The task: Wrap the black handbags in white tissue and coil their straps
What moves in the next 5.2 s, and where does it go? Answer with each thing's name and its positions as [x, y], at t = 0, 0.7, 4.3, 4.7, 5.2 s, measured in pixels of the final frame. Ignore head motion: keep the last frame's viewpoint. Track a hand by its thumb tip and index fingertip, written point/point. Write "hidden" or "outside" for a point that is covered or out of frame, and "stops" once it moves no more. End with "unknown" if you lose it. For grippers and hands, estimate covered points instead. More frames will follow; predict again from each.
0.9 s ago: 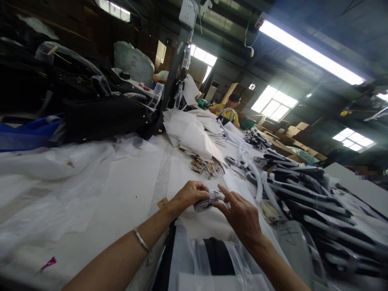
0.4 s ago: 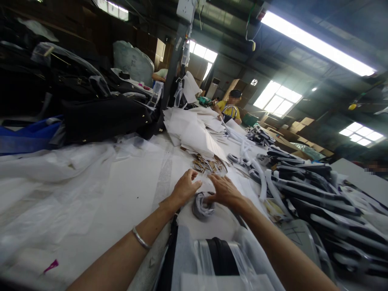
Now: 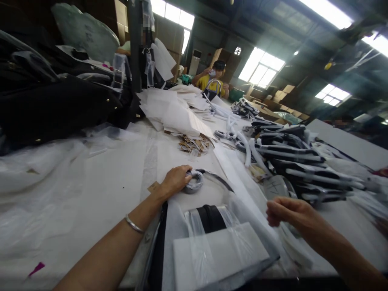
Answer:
left hand: [191, 177]/[194, 170] [189, 179]/[183, 172] [118, 118]/[121, 120] [122, 79]/[111, 63] [128, 56]/[127, 60]
right hand: [262, 206]/[265, 220] [268, 266]/[238, 259] unknown

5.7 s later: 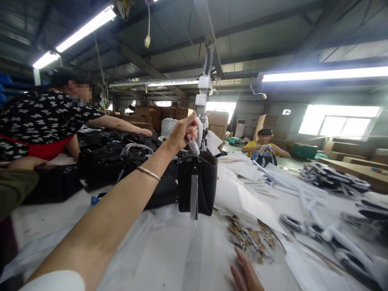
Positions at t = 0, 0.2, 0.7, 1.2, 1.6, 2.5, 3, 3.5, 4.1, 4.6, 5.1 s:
black handbag with wrapped handle: [198, 184] [193, 243] outside outside outside outside outside outside outside outside outside
left hand: [195, 107]/[196, 127] [210, 119]/[213, 143] [266, 245]/[258, 246] outside/[201, 287] outside/[208, 281] outside outside outside outside outside outside
right hand: [239, 262]/[236, 248] [267, 265]/[260, 253] outside outside outside outside outside outside outside outside outside

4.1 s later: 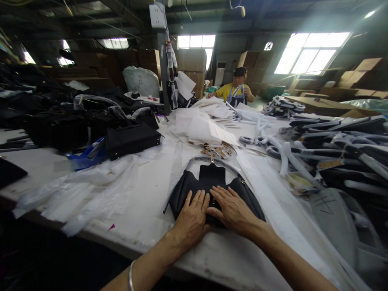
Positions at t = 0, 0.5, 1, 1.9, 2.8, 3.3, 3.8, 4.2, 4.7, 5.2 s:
black handbag with wrapped handle: [212, 199] [212, 199] [214, 201] [209, 197] hidden hidden [208, 198] [205, 202] [210, 202] [206, 201]
white tissue sheet: hidden hidden hidden [208, 126] [199, 127] [207, 149] [198, 189] [204, 177] [208, 184] [214, 184]
left hand: [215, 225]/[210, 197] [198, 208]/[199, 188] [210, 209]/[208, 185] [220, 214]/[217, 189] unknown
right hand: [208, 210]/[209, 192] [204, 216]/[205, 191] [205, 218]/[206, 191] [213, 198]/[212, 184] [210, 143]/[213, 136] [201, 192]/[202, 194] [224, 218]/[215, 192] [226, 195]/[216, 188] [222, 210]/[210, 200] [224, 211]/[212, 200]

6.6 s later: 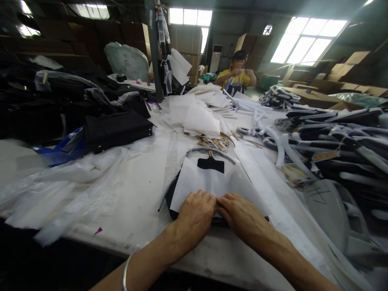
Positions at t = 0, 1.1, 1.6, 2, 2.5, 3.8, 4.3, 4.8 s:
black handbag with wrapped handle: [211, 196] [211, 196] [210, 197] [209, 197] [207, 193] [210, 177] [211, 181] [209, 183]
left hand: [211, 207]/[213, 205] [210, 208]/[213, 200] [211, 209]/[216, 190] [219, 231]/[220, 204] [232, 231]/[224, 200] unknown
right hand: [219, 208]/[216, 209] [218, 205]/[213, 205] [219, 208]/[213, 206] [223, 196]/[218, 202] [213, 164]/[215, 155] [208, 171]/[213, 171] [207, 167]/[213, 173] [208, 167]/[216, 173]

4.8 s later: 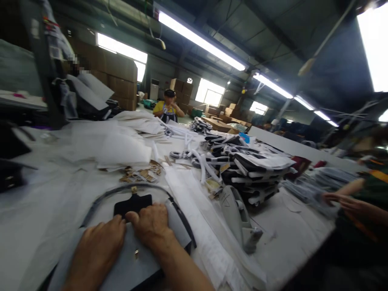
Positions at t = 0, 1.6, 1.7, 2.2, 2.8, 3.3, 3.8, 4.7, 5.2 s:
black handbag with wrapped handle: [130, 238] [135, 243] [132, 254] [129, 267] [129, 270] [129, 271] [128, 270] [132, 275] [135, 273]
white tissue sheet: [130, 255] [134, 250] [129, 263] [132, 260] stops
left hand: [118, 229]/[123, 233] [118, 227]/[124, 224] [116, 228]/[123, 226] [110, 233]/[121, 225] [110, 234]/[122, 225] [109, 235]/[122, 226] [109, 236]/[121, 226] outside/[145, 275] outside/[152, 273]
right hand: [130, 215]/[144, 218] [132, 222]/[140, 194] [133, 223]/[144, 192] [139, 245]/[130, 245] [138, 264]/[128, 254] [136, 275]/[130, 270] [137, 270]/[128, 272] outside/[140, 274] [147, 277]/outside

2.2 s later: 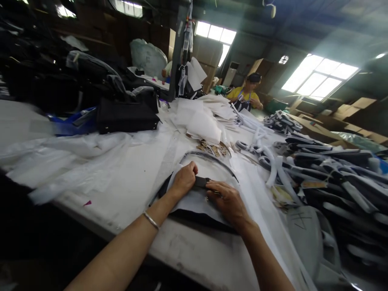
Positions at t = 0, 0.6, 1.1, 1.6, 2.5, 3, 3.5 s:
left hand: [191, 173]/[197, 173] [191, 174]/[197, 173] [190, 174]/[197, 174] [190, 174]/[197, 174] [206, 227]/[210, 210] [205, 238]/[212, 213] [202, 235]/[210, 215]
right hand: [210, 191]/[205, 186] [208, 200]/[203, 191] [206, 206]/[202, 200] [206, 204]/[201, 201] [212, 220]/[210, 207] [213, 212]/[209, 220] [206, 209]/[209, 214]

